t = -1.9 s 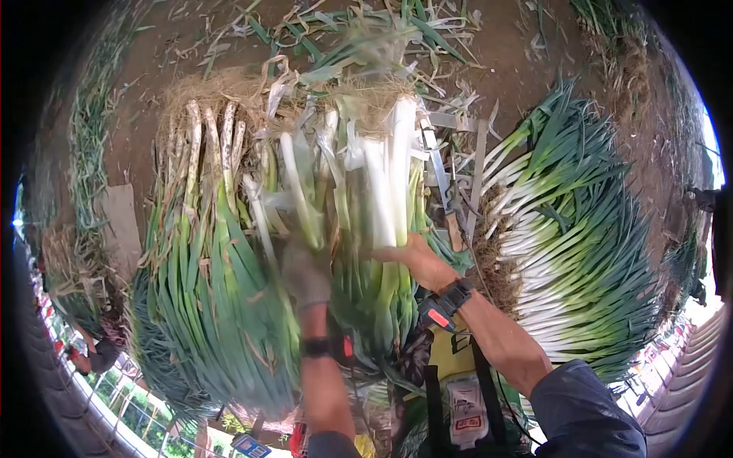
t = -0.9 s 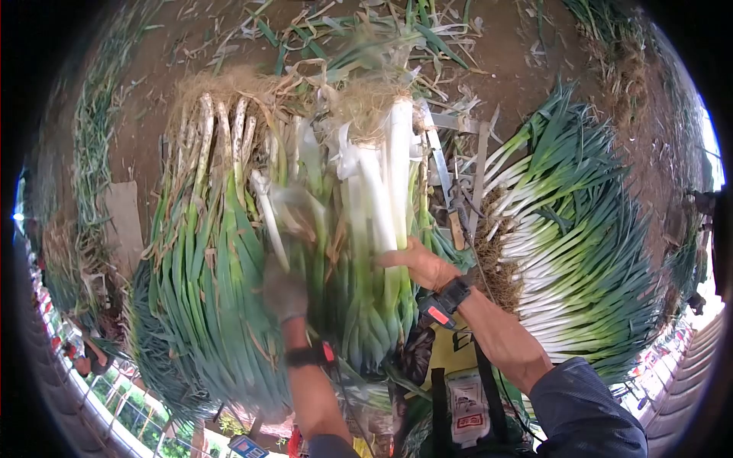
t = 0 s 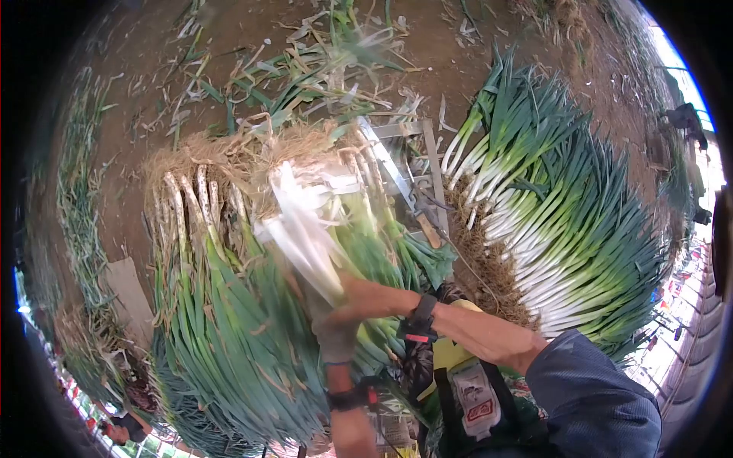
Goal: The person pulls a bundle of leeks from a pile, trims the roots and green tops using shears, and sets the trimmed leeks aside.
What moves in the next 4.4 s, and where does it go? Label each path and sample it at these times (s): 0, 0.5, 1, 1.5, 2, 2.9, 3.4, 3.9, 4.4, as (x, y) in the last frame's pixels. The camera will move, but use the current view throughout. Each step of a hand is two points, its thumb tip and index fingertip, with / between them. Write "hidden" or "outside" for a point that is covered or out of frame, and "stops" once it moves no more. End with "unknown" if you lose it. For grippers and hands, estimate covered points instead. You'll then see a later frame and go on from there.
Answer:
bunch of peeled leeks: (338, 292) (306, 350) (309, 375) (308, 430) outside outside stops
left hand: (361, 313)/(337, 295) (311, 343)/(287, 323) (323, 367)/(312, 353) (326, 435)/(312, 414) outside/(395, 455) outside/(408, 457) outside/(407, 451) outside/(402, 455) outside/(404, 453)
right hand: (325, 323)/(328, 275) (312, 368)/(308, 319) (335, 394)/(319, 340) (311, 357)/(291, 304) (317, 272)/(313, 266) (375, 392)/(351, 367) (325, 288)/(299, 269) (187, 17)/outside (371, 406)/(332, 373)

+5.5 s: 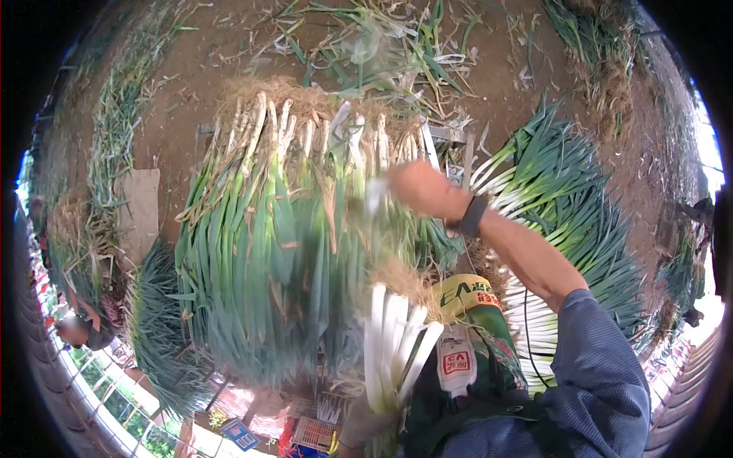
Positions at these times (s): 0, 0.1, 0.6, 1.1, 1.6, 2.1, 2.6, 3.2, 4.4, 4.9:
bunch of peeled leeks: (384, 412) (384, 413) (385, 389) (322, 360) (345, 302) (335, 300) (333, 297) (338, 294) (337, 290) (512, 164)
left hand: (399, 410)/(389, 389) (402, 410)/(389, 390) (404, 390)/(384, 372) (364, 366)/(353, 346) (373, 306)/(379, 294) (324, 289)/(326, 272) (328, 288)/(326, 285) (334, 294)/(334, 299) (331, 286)/(338, 270) (480, 231)/(495, 221)
right hand: (400, 188)/(388, 184) (413, 150)/(395, 137) (399, 288)/(405, 282) (415, 332)/(384, 302) (411, 344)/(398, 326) (405, 343)/(401, 314) (419, 325)/(413, 299) (419, 317)/(416, 296) (427, 317)/(415, 291) (527, 225)/(537, 198)

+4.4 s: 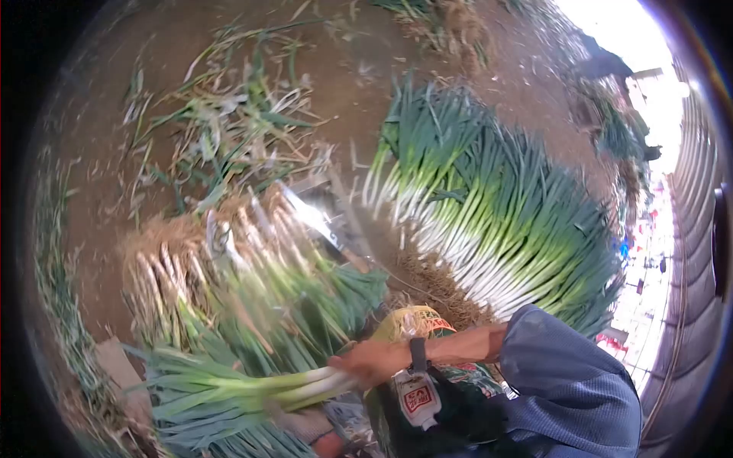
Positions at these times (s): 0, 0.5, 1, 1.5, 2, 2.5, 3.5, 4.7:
bunch of peeled leeks: (281, 392) (366, 184) (404, 180) stops
left hand: (261, 402)/(266, 381) (357, 283)/(365, 264) (303, 331)/(295, 327) (324, 294)/(316, 289) (315, 276)/(311, 272) (282, 265)/(279, 262) (204, 247)/(200, 231) (340, 268)/(331, 271)
right hand: (359, 380)/(335, 364) (399, 249)/(398, 211) (440, 220)/(457, 207) (355, 255)/(361, 251) (358, 252)/(358, 230) (360, 251)/(361, 233) (462, 338)/(463, 329) (360, 255)/(360, 228)

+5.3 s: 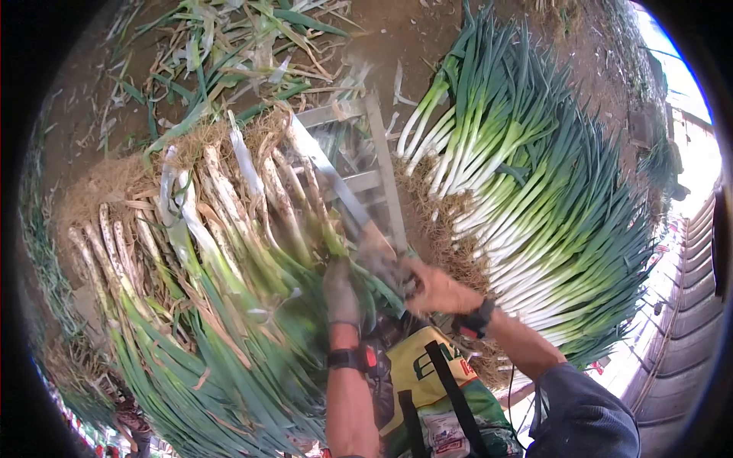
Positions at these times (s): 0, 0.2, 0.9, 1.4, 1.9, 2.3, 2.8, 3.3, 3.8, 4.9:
dark shears-like hand tool: (391, 273) (377, 304) (391, 301) (364, 242) (334, 206) (348, 224) (363, 233) (408, 286) (398, 284) (356, 234)
single leek: (332, 238) (333, 238) (327, 246) (329, 244) (328, 249) (325, 248) (330, 254) (364, 241) (360, 226) (360, 226)
left hand: (344, 257)/(351, 253) (344, 258)/(354, 256) (334, 256)/(342, 252) (346, 255)/(346, 251) (344, 256)/(346, 257) (342, 257)/(344, 256) (342, 259)/(343, 259) (373, 272)/(366, 265) (344, 245)/(337, 240) (341, 242)/(343, 243)
right hand: (406, 307)/(400, 261) (379, 336)/(385, 292) (408, 321)/(403, 279) (379, 271)/(377, 229) (354, 239)/(359, 201) (366, 254)/(367, 211) (378, 263)/(379, 222) (427, 307)/(419, 263) (419, 302)/(410, 261) (373, 258)/(371, 222)

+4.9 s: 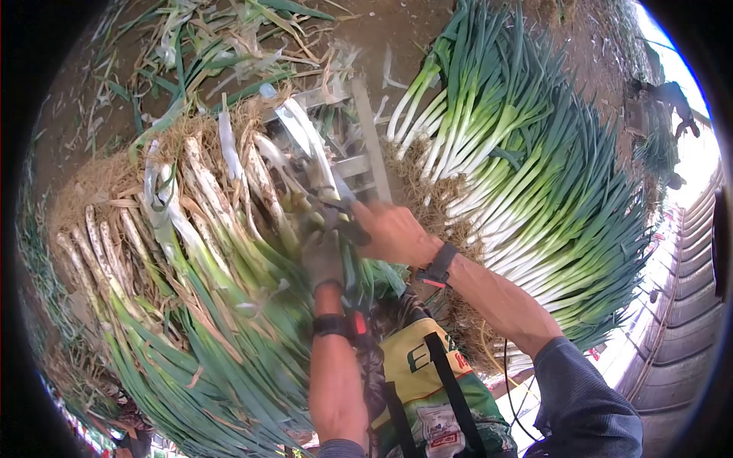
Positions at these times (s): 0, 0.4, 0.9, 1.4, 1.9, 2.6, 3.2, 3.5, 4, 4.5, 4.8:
dark shears-like hand tool: (344, 222) (323, 194) (367, 249) (376, 319) (339, 266) (329, 230) (383, 288) (375, 289) (380, 303) (379, 305) (369, 321)
single leek: (285, 231) (285, 231) (285, 231) (292, 247) (295, 254) (297, 257) (335, 240) (318, 245) stops
left hand: (329, 230)/(332, 231) (328, 222)/(329, 223) (351, 245)/(341, 225) (299, 285)/(285, 273) (321, 277)/(300, 271) (315, 266)/(296, 267) (352, 259)/(339, 256) (309, 264)/(278, 258) (300, 252)/(284, 245) (190, 48)/(195, 47) (197, 239)/(187, 234)
right hand: (362, 247)/(359, 210) (343, 220)/(344, 185) (383, 271)/(372, 219) (402, 338)/(389, 300) (355, 292)/(349, 244) (348, 253)/(343, 210) (397, 310)/(389, 259) (391, 313)/(384, 259) (394, 328)/(390, 278) (398, 327)/(388, 282) (394, 337)/(375, 301)

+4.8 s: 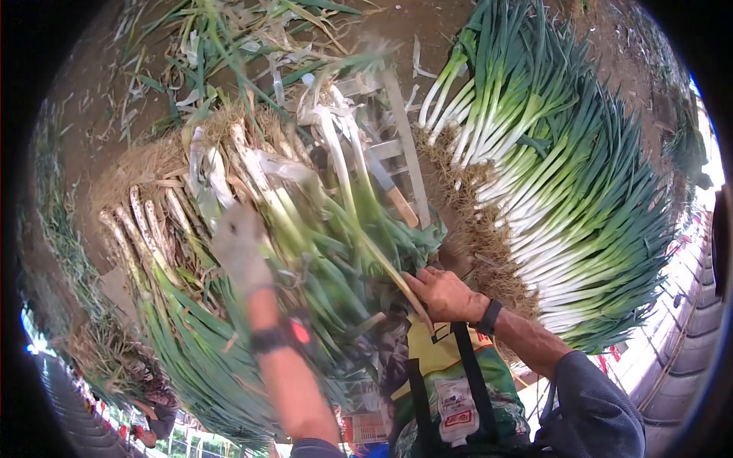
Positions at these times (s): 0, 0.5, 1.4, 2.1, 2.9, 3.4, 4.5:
dark shears-like hand tool: (397, 291) (361, 276) (330, 232) (377, 277) (357, 314) (351, 311) (368, 330)
single leek: (289, 231) (289, 244) (280, 241) (327, 235) (322, 248) stops
single leek: hidden hidden hidden (266, 273) (266, 273) (272, 275) (284, 267)
long green leek leaf: hidden hidden hidden hidden (209, 332) (129, 249) (129, 249)
left hand: (245, 211)/(234, 207) (330, 272)/(304, 265) (310, 264)/(294, 259) (350, 280)/(339, 265) (174, 288)/(153, 278) (295, 297)/(278, 291) (287, 285)/(280, 271)
right hand: (420, 307)/(404, 272) (391, 290)/(371, 257) (352, 259)/(344, 215) (395, 302)/(386, 253) (383, 334)/(367, 293) (371, 334)/(358, 289) (388, 351)/(377, 309)

